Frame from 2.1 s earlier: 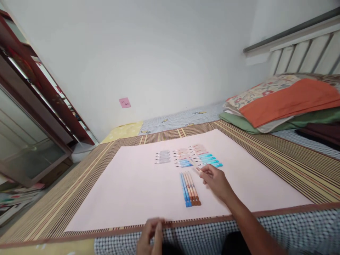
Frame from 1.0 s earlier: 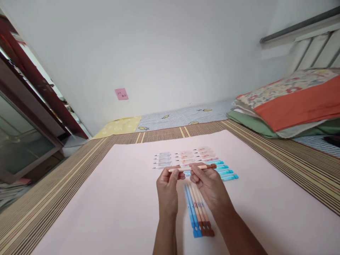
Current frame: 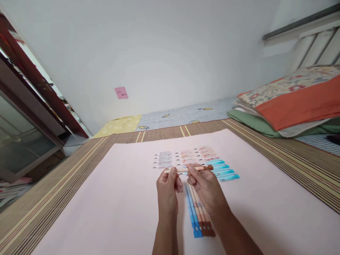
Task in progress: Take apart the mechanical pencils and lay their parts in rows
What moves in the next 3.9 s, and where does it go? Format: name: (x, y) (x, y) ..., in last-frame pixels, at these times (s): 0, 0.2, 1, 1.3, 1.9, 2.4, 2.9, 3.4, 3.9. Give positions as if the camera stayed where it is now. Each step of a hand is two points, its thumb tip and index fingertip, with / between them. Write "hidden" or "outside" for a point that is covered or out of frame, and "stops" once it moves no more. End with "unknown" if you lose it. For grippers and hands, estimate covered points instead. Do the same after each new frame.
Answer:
peach pencil barrel with brown top: (201, 169) (201, 168) (195, 170) (201, 167) (193, 187) (186, 204) (181, 200) (180, 200) (159, 196)
peach pencil lower barrel: (175, 171) (174, 170) (170, 172) (168, 173) (162, 171) (174, 176) (167, 176) (167, 175) (167, 172)
thin white refill with black tip: hidden hidden (182, 170) (182, 169) (168, 166) (180, 173) (194, 172) (171, 169) (166, 167)
left hand: (175, 167)/(177, 173) (177, 169)/(176, 167) (177, 170)/(175, 173) (173, 171)/(173, 171) (164, 170)/(162, 171) (179, 174)/(178, 178) (171, 174)/(171, 172) (172, 173)/(172, 172) (147, 177)/(145, 174)
right hand: (188, 167)/(190, 171) (188, 166)/(189, 171) (196, 162)/(187, 169) (198, 163)/(199, 167) (168, 190)/(172, 193) (186, 174)/(181, 175) (205, 176)/(201, 178) (179, 176)/(179, 176) (176, 170)/(174, 170)

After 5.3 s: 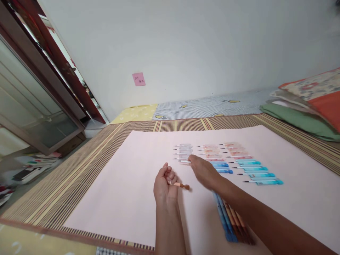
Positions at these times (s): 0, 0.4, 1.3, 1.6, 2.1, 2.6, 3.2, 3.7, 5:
peach pencil barrel with brown top: (182, 186) (182, 185) (183, 186) (184, 186) (183, 185) (183, 185) (183, 186) (183, 186) (186, 180)
right hand: (192, 163)/(190, 164) (191, 165)/(189, 169) (187, 161)/(185, 164) (186, 160)/(184, 164) (199, 161)/(199, 164) (191, 163)/(190, 166) (191, 163)/(190, 164) (189, 162)/(189, 162) (192, 181)/(190, 183)

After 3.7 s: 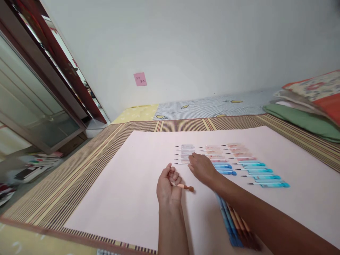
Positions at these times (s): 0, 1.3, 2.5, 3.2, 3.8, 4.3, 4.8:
peach pencil barrel with brown top: (185, 187) (189, 181) (187, 165) stops
left hand: (172, 165)/(169, 168) (165, 166)/(171, 165) (167, 168)/(169, 165) (165, 167)/(165, 166) (168, 169)/(167, 169) outside unknown
right hand: (191, 163)/(191, 163) (194, 182)/(193, 184) (192, 164)/(192, 166) (215, 170)/(218, 175) unknown

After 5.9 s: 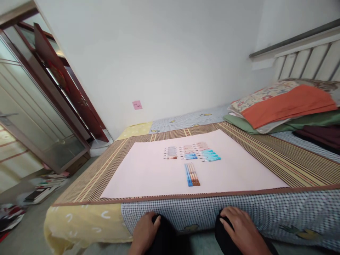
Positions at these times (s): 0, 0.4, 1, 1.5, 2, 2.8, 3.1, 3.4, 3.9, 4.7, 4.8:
peach pencil barrel with brown top: (198, 179) (198, 179) (206, 179) (203, 168) (182, 150) (182, 149) (181, 151) (180, 152) (181, 153) (176, 155) (173, 157)
peach pencil lower barrel: (194, 169) (194, 169) (200, 173) (189, 167) (170, 154) (171, 153) (171, 155) (169, 155) (169, 157) (161, 159) (160, 159)
left hand: (159, 216)/(158, 216) (154, 218)/(154, 218) (154, 218)/(154, 219) (171, 199)/(172, 200) (170, 154)/(168, 153) (169, 152)/(170, 151) (168, 151)/(169, 155) (169, 152)/(169, 157) (169, 152)/(170, 159) (163, 153)/(165, 158) (161, 153)/(164, 157)
right hand: (222, 216)/(221, 218) (203, 188)/(198, 185) (207, 179)/(206, 179) (203, 166)/(204, 170) (179, 148)/(178, 151) (176, 148)/(177, 154) (175, 150)/(176, 154) (174, 151)/(176, 155) (174, 152)/(175, 156) (172, 154)/(175, 158) (169, 157)/(172, 161)

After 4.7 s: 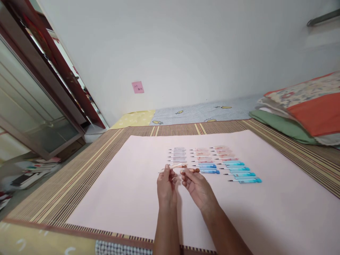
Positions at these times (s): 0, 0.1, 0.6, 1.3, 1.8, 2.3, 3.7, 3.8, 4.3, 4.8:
peach pencil barrel with brown top: (191, 171) (185, 173) (172, 184) (183, 194) (181, 194) (185, 202) (170, 193) stops
peach pencil lower barrel: (165, 170) (162, 171) (154, 171) (171, 170) (172, 175) (183, 176) (180, 169) (180, 169) (180, 168) hidden
thin white refill with black tip: (176, 166) (173, 165) (163, 164) (181, 170) (183, 170) (184, 185) (167, 178) stops
left hand: (169, 163)/(171, 170) (166, 163)/(169, 169) (155, 163)/(160, 171) (175, 165)/(172, 173) (173, 166)/(172, 172) (181, 170)/(178, 179) (161, 169)/(163, 167) stops
right hand: (185, 169)/(187, 172) (178, 173)/(181, 177) (168, 185)/(169, 179) (189, 171)/(184, 170) (191, 172)/(189, 172) (188, 177)/(183, 176) (188, 168)/(187, 170) (188, 169)/(187, 170) (188, 168)/(187, 169) (173, 169)/(174, 173)

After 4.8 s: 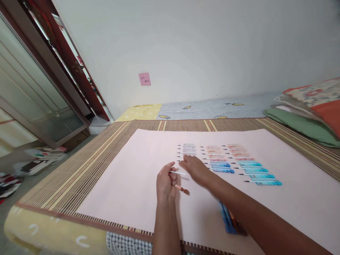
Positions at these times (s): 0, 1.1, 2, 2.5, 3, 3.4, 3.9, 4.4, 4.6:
thin white refill with black tip: (179, 173) (182, 175) (188, 167) (186, 166) (183, 165) (182, 165) (182, 165) (186, 166) (185, 166)
right hand: (184, 165)/(184, 169) (190, 168)/(187, 170) (199, 167)/(198, 170) (197, 166)/(196, 169) (191, 166)/(190, 171) (180, 166)/(178, 170) (187, 161)/(185, 163) (195, 167)/(195, 170) (195, 166)/(194, 168)

